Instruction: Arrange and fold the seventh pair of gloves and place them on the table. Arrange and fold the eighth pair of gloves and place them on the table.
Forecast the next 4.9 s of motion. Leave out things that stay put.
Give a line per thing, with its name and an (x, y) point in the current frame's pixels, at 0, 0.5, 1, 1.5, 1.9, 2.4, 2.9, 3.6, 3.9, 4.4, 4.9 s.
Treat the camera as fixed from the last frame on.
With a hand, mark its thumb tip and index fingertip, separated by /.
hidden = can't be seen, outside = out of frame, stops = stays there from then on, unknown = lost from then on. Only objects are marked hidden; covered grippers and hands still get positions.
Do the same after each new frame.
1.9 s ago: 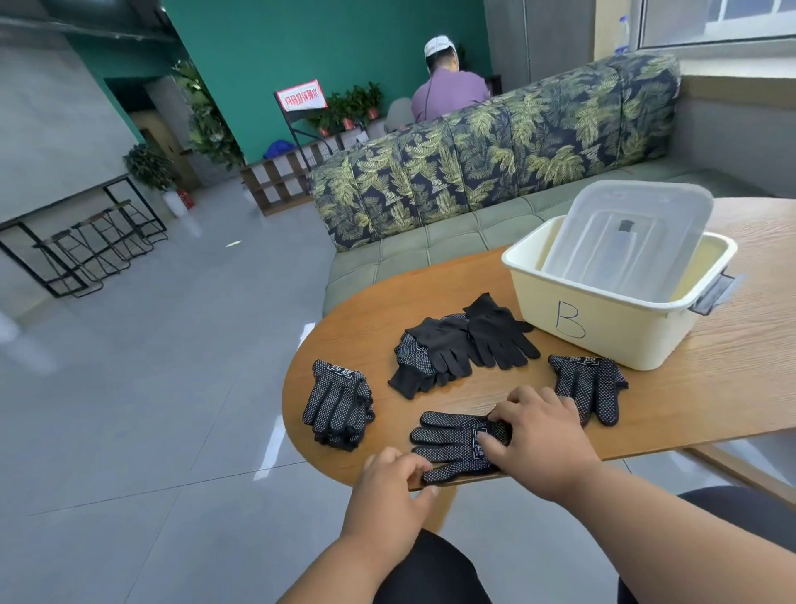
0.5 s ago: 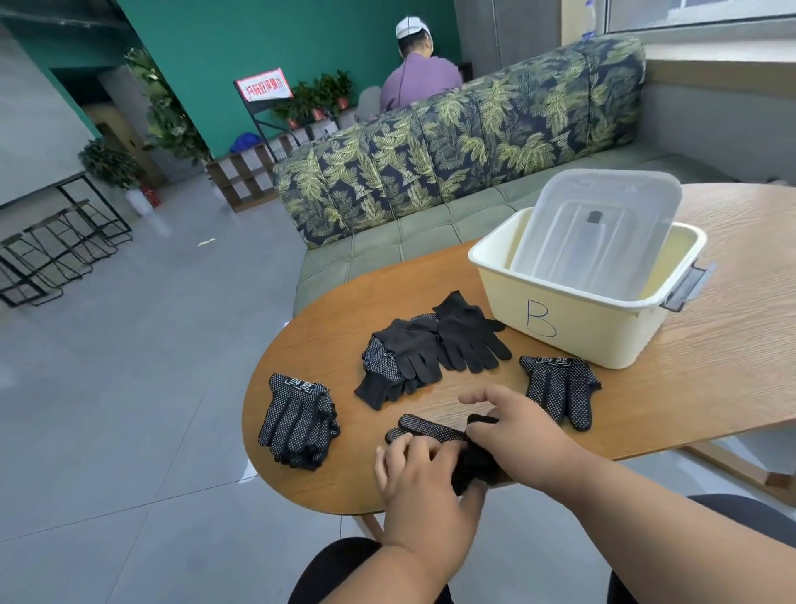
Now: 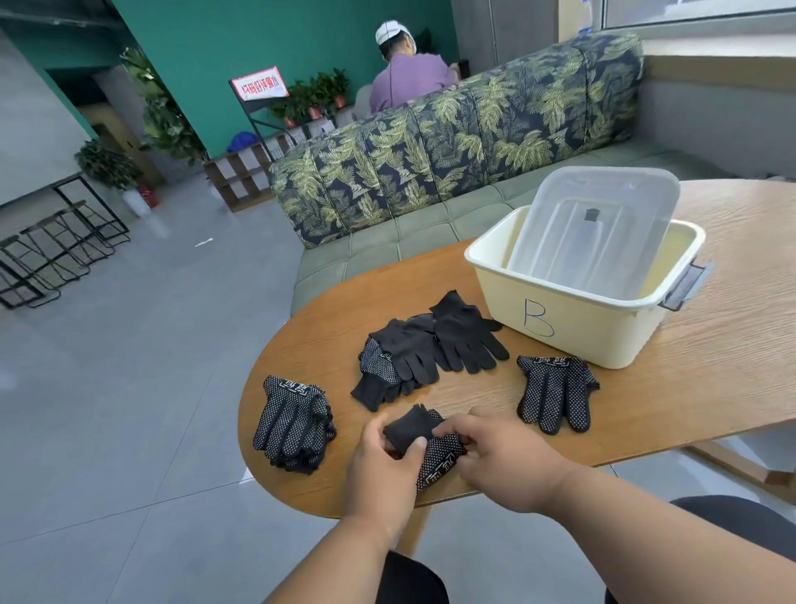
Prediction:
pair of black dotted gloves: (427, 446) (423, 450) (506, 391) (551, 386) (532, 398) (560, 370) stops
black glove with dotted palm: (412, 346) (412, 346) (412, 346) (412, 346) (412, 346) (410, 360) (437, 413) (452, 471) (451, 462) (459, 458) (462, 455)
black glove with dotted palm: (376, 371) (376, 371) (376, 371) (376, 371) (376, 371) (376, 371) (376, 371) (376, 371) (388, 377) (395, 386) (393, 391)
left hand: (423, 437)/(395, 414) (434, 471)/(424, 435) (410, 415)/(434, 423) (422, 434)/(432, 436) (439, 394)/(439, 381) (417, 394)/(410, 362) (408, 429)/(409, 439) (429, 449)/(431, 448) (411, 410)/(409, 397) (379, 406)/(367, 379) (378, 409)/(374, 431)
right hand: (460, 454)/(434, 428) (445, 460)/(432, 428) (519, 356)/(514, 377) (563, 357)/(576, 346) (534, 373)/(528, 368) (501, 383)/(491, 378) (460, 426)/(448, 404) (444, 417)/(436, 396) (461, 416)/(466, 422) (465, 408)/(473, 418) (471, 397)/(467, 394)

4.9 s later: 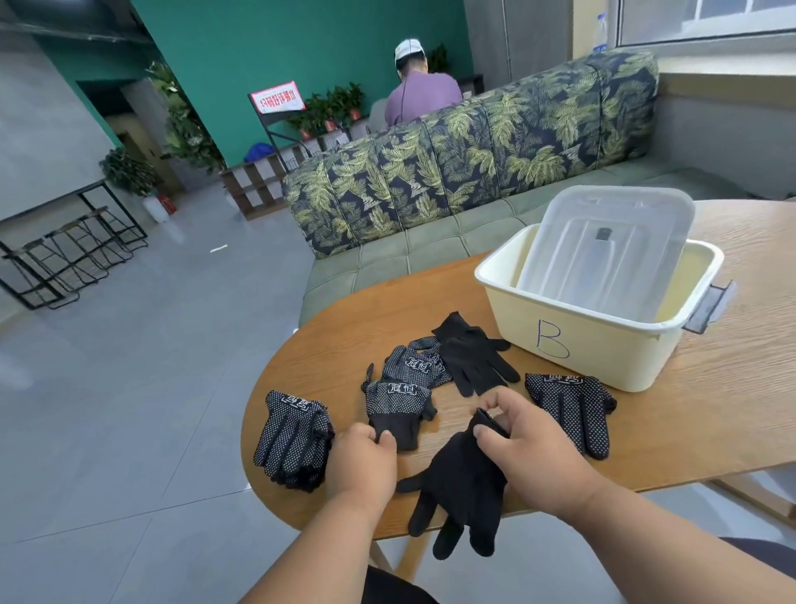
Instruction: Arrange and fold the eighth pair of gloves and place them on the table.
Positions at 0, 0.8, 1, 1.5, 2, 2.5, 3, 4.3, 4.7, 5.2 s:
black glove with dotted palm: (465, 481) (507, 492) (495, 490) (493, 456) (446, 467) (450, 462) stops
black glove with dotted palm: (397, 410) (420, 429) (431, 429) (441, 443) (464, 501) (469, 494) (463, 495) (453, 500) (462, 494) (462, 494)
left hand: (381, 428)/(377, 451) (484, 437)/(472, 420) (478, 484)/(472, 464) (465, 474)/(473, 467) (359, 413)/(396, 425) (398, 449)/(398, 422) (405, 439)/(403, 428) (397, 468)/(390, 476) (451, 503)/(441, 484) (467, 519)/(452, 498)
right hand: (476, 421)/(472, 418) (521, 450)/(492, 432) (495, 436)/(485, 426) (485, 399)/(511, 414) (485, 430)/(493, 436) (496, 438)/(492, 390) (494, 440)/(474, 401) (499, 438)/(479, 401) (502, 437)/(478, 390) (508, 444)/(473, 390)

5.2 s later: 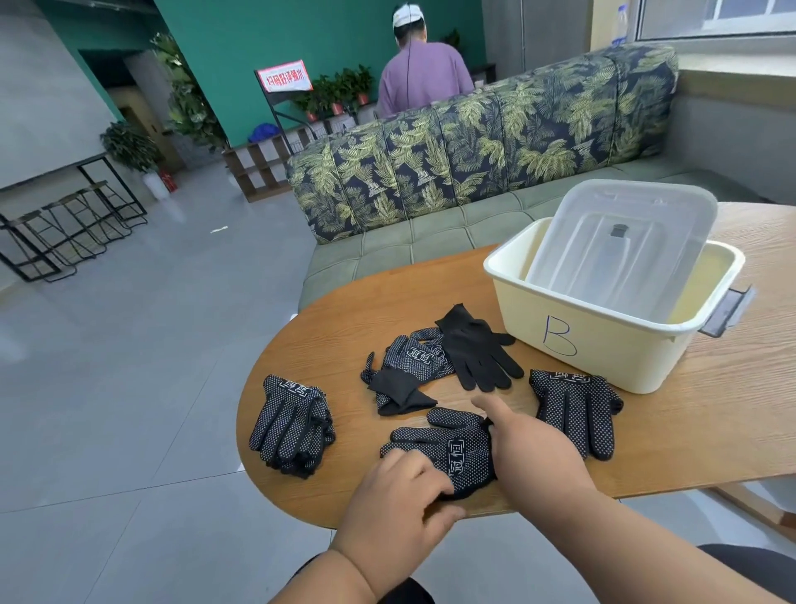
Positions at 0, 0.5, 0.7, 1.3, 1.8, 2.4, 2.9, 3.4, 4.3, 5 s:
black glove with dotted palm: (449, 452) (451, 448) (449, 452) (447, 464) (451, 467) (455, 463) (455, 463) (456, 465) (457, 460) (441, 468)
black glove with dotted palm: (460, 488) (456, 465) (454, 469) (446, 476) (448, 479) (452, 477) (453, 478) (453, 478) (465, 476) (441, 477)
left hand: (465, 513)/(451, 491) (461, 485)/(452, 488) (461, 493)/(450, 496) (451, 485)/(426, 424) (436, 409)/(422, 406) (444, 404)/(441, 410) (457, 415)/(450, 391) (457, 425)/(458, 415) (482, 463)/(472, 428) (402, 485)/(388, 494)
right hand: (509, 440)/(477, 384) (474, 438)/(470, 403) (469, 462)/(476, 451) (456, 479)/(449, 421) (456, 482)/(448, 431) (461, 477)/(472, 441) (461, 470)/(472, 429) (462, 467)/(473, 428) (484, 440)/(468, 426) (438, 478)/(473, 446)

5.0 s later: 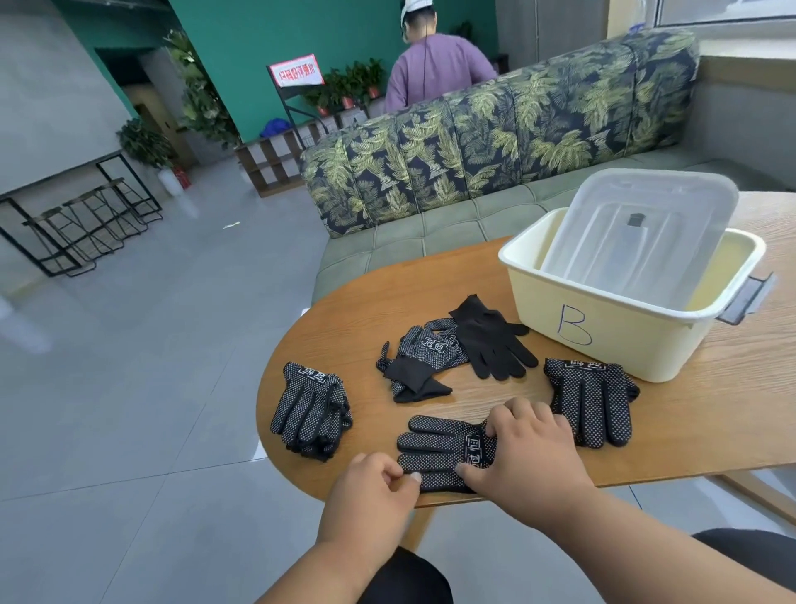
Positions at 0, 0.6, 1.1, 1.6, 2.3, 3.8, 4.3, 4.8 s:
black glove with dotted palm: (456, 452) (456, 453) (456, 453) (456, 452) (458, 453) (472, 445) (476, 444) (467, 445)
black glove with dotted palm: (456, 461) (456, 462) (456, 462) (456, 460) (458, 461) (478, 452) (485, 452) (465, 437)
left hand: (419, 468)/(405, 476) (429, 472)/(413, 483) (431, 472)/(408, 483) (425, 476)/(409, 467) (411, 503)/(432, 467) (479, 468)/(466, 450) (519, 488)/(495, 442) (453, 450)/(472, 440)
right hand: (454, 461)/(488, 432) (456, 465)/(489, 435) (455, 467)/(489, 434) (455, 466)/(488, 430) (453, 469)/(488, 431) (488, 437)/(495, 400) (497, 431)/(494, 401) (492, 420)/(475, 405)

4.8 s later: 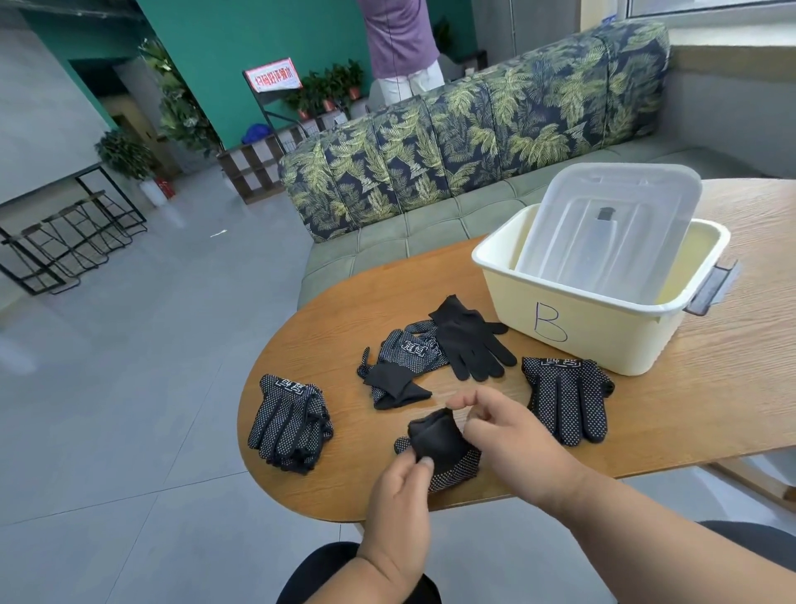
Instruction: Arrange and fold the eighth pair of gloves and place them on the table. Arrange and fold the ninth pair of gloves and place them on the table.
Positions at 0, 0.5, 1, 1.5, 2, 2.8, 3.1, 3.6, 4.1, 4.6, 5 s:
black glove with dotted palm: (442, 452) (423, 451) (421, 459) (423, 441) (529, 373) (545, 387) (541, 390) (561, 380) stops
black glove with dotted palm: (439, 445) (419, 441) (417, 449) (424, 447) (526, 381) (543, 396) (539, 399) (561, 387) stops
black glove with dotted palm: (404, 356) (404, 356) (404, 356) (404, 356) (404, 356) (404, 356) (404, 356) (404, 356) (404, 354) (415, 407) (388, 415)
black glove with dotted palm: (404, 396) (404, 396) (404, 396) (404, 396) (404, 396) (404, 396) (404, 396) (404, 396) (404, 396) (423, 434) (404, 431)
left hand: (430, 457)/(449, 445) (409, 446)/(386, 406) (434, 484)/(425, 437) (433, 463)/(426, 436) (421, 434)/(428, 429) (425, 437)/(432, 436) (424, 441)/(433, 438) (427, 438)/(432, 430) (425, 403)/(401, 375) (383, 414)/(397, 406) (329, 400)/(349, 393)
right hand: (467, 425)/(450, 410) (449, 471)/(427, 434) (444, 472)/(425, 428) (440, 439)/(453, 437) (551, 351)/(542, 353) (569, 361)/(578, 357) (566, 365)/(578, 342) (517, 391)/(497, 374) (477, 412)/(465, 401) (456, 421)/(449, 389) (433, 451)/(432, 418)

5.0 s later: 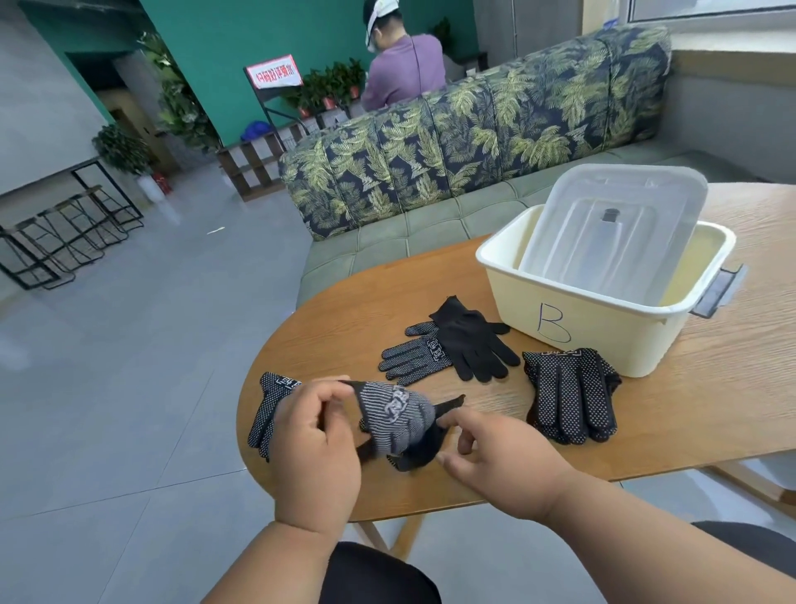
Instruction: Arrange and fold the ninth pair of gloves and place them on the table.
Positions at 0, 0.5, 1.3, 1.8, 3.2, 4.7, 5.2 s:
black glove with dotted palm: (393, 415) (437, 456) (438, 478) (440, 467) (454, 458) stops
black glove with dotted palm: (420, 446) (420, 446) (455, 404) (422, 379) (372, 419) (406, 341) (406, 341)
left hand: (333, 398)/(354, 391) (449, 465)/(455, 421) (444, 396)/(438, 387) (393, 352)/(389, 354) (357, 348)/(338, 343) (445, 351)/(452, 333) (474, 344)/(459, 336)
right hand: (437, 451)/(435, 418) (466, 409)/(461, 438) (466, 431)/(482, 445) (480, 422)/(468, 435) (480, 408)/(463, 417) (485, 408)/(476, 418) (480, 414)/(481, 425)

